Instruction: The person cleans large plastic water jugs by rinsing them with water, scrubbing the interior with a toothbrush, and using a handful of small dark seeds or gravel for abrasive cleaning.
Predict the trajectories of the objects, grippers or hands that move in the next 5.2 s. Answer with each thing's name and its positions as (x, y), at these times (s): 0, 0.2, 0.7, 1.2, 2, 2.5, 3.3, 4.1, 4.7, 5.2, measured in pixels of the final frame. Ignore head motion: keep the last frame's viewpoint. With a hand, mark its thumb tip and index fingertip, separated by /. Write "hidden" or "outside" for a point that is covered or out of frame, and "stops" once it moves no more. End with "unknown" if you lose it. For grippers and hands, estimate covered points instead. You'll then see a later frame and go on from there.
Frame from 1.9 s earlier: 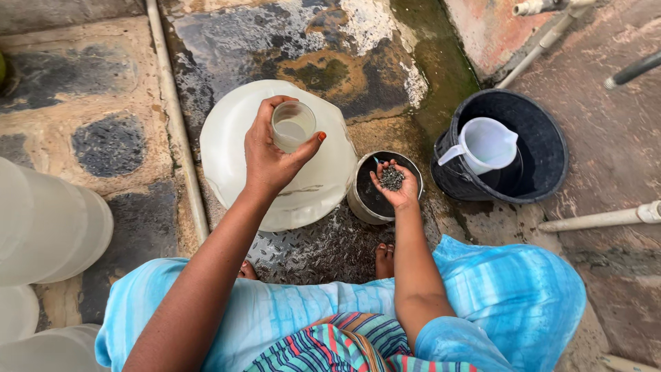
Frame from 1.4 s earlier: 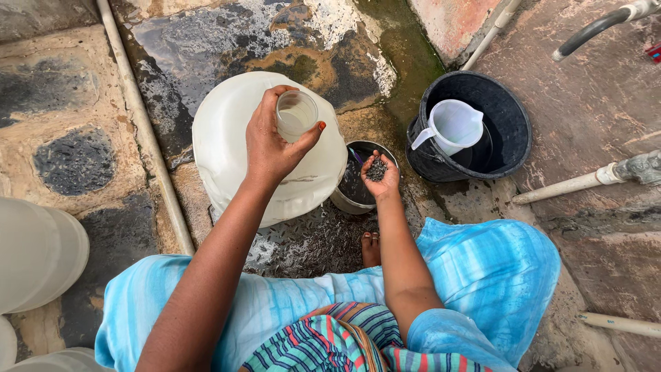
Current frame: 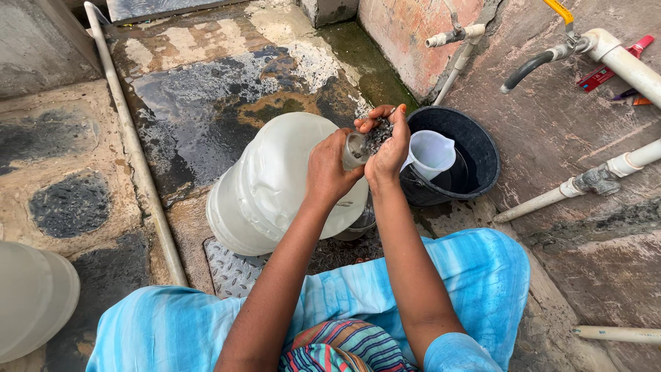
large translucent plastic water jug: (287, 182) (284, 181) (281, 180) (253, 169) (257, 146) (251, 155) (240, 175) (261, 176) (274, 178) (267, 178)
handful of dark gravel: hidden hidden hidden hidden hidden (344, 211) (351, 192) (356, 191) (352, 120) (337, 123)
left hand: (364, 163)/(353, 136) (363, 163)/(353, 135) (357, 163)/(344, 133) (282, 155)/(263, 133) (283, 146)/(266, 124) (279, 146)/(263, 124) (273, 155)/(255, 132) (300, 159)/(282, 137) (335, 154)/(321, 128) (337, 152)/(321, 126)
right hand: (405, 107)/(378, 114) (390, 110)/(374, 113) (392, 103)/(378, 112) (338, 212)/(340, 205) (338, 230)/(344, 222) (336, 201)/(336, 201) (351, 181)/(346, 182) (366, 177)/(361, 175) (370, 99)/(356, 99) (361, 92)/(333, 98)

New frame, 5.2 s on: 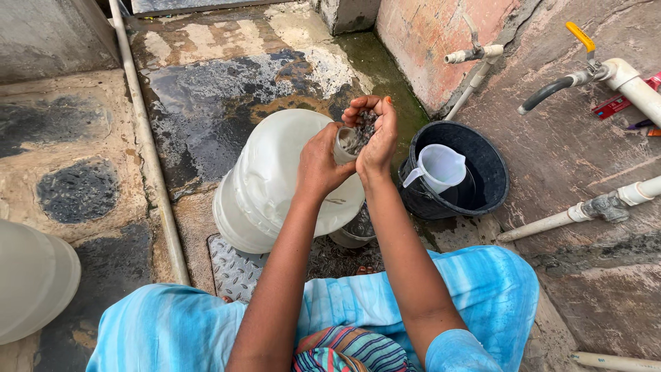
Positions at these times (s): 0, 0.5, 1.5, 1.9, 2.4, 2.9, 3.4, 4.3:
large translucent plastic water jug: (287, 179) (287, 178) (285, 179) (278, 170) (272, 155) (276, 162) (267, 194) (263, 183)
purple and teal toothbrush: (359, 189) (359, 189) (359, 189) (359, 189) (359, 189) (345, 201) (352, 114) (267, 101)
left hand: (360, 158)/(346, 131) (357, 159)/(341, 130) (347, 159)/(332, 130) (324, 150)/(305, 125) (308, 144)/(290, 121) (312, 149)/(294, 126) (294, 170)/(274, 150) (275, 165)/(272, 136)
right hand: (390, 99)/(360, 103) (396, 109)/(346, 88) (392, 113)/(342, 81) (405, 140)/(378, 141) (345, 230)/(352, 225) (349, 211)/(352, 204) (358, 103)/(372, 83) (280, 68)/(279, 76)

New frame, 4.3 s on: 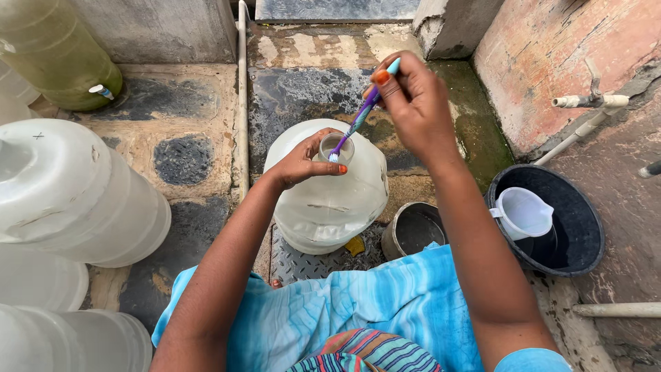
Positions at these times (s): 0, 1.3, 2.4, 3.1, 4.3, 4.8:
purple and teal toothbrush: (365, 111) (339, 126) (346, 146) (352, 133) (377, 131) (378, 133)
left hand: (343, 172)/(346, 143) (350, 144)/(362, 142) (360, 178)/(359, 144) (359, 177)/(357, 148) (359, 183)/(359, 157) (359, 188)/(361, 157)
right hand: (377, 79)/(373, 88) (394, 121)/(388, 116) (356, 112)/(356, 125) (380, 89)/(372, 107) (398, 104)/(394, 126) (378, 115)/(381, 133)

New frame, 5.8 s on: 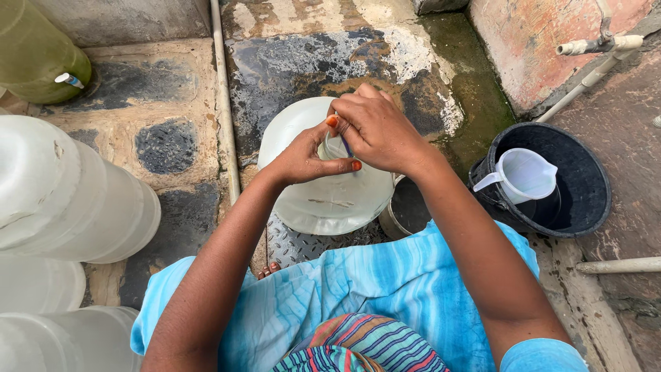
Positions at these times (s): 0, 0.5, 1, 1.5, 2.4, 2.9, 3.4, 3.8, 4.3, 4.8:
large translucent plastic water jug: (326, 167) (327, 162) (325, 159) (326, 158) (313, 157) (313, 165) (304, 162) (307, 164) (305, 158) (315, 163)
purple and teal toothbrush: (346, 146) (350, 122) (340, 125) (336, 127) (333, 136) (332, 149) (328, 132) (333, 143) (332, 115) (337, 141)
left hand: (357, 171)/(354, 128) (354, 169)/(322, 93) (363, 168)/(302, 95) (350, 155)/(302, 100) (341, 164)/(330, 112) (333, 187)/(333, 141) (330, 178)/(330, 125) (334, 185)/(335, 133) (336, 161)/(326, 112) (324, 180)/(334, 111)
right hand: (341, 121)/(339, 121) (343, 95)/(350, 107) (338, 96)/(339, 108) (335, 108)/(337, 115) (334, 106)/(334, 113) (316, 116)/(330, 125) (348, 95)/(341, 114) (328, 102)/(334, 119) (349, 74)/(340, 95) (326, 105)/(336, 115)

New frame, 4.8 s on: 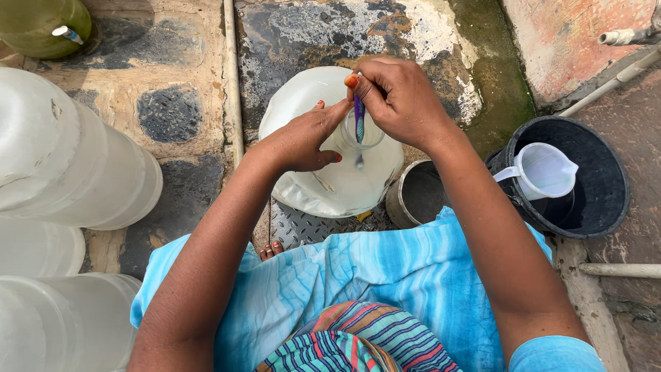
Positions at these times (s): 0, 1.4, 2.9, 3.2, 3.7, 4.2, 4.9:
large translucent plastic water jug: (330, 144) (323, 142) (325, 142) (325, 142) (315, 141) (320, 140) (321, 144)
purple and teal toothbrush: (359, 122) (390, 81) (379, 112) (353, 124) (346, 135) (344, 115) (340, 139)
left hand: (337, 162)/(356, 88) (314, 160)/(348, 95) (351, 159)/(353, 102) (355, 165)/(349, 94) (335, 161)/(347, 104) (333, 165)/(350, 106) (330, 171)/(350, 126)
right hand: (352, 80)/(360, 92) (431, 9)/(411, 43) (384, 89)/(389, 101) (348, 100)/(353, 101) (342, 117)/(345, 112) (365, 79)/(356, 96) (337, 111)/(344, 114)

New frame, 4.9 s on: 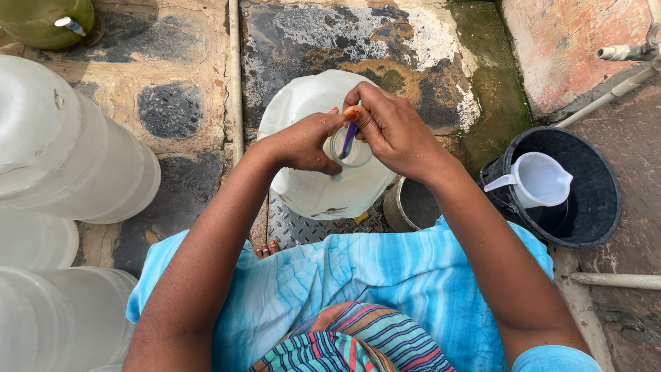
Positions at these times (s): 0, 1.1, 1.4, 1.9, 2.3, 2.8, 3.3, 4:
large translucent plastic water jug: (326, 146) (328, 146) (329, 144) (328, 141) (330, 140) (338, 138) (331, 142) (334, 149)
purple and teal toothbrush: (348, 142) (350, 130) (384, 111) (377, 117) (358, 127) (370, 126) (367, 107) (366, 137)
left hand: (334, 173)/(356, 129) (337, 168)/(360, 124) (331, 166)/(360, 122) (332, 162)/(363, 113) (337, 159)/(362, 106) (359, 155)/(372, 95) (356, 153)/(367, 97) (347, 172)/(374, 116)
right hand: (347, 113)/(353, 117) (356, 99)/(354, 109) (399, 79)/(390, 96) (390, 93)/(386, 106) (356, 100)/(354, 105) (367, 96)/(370, 105) (392, 86)/(380, 90) (370, 115)/(370, 114)

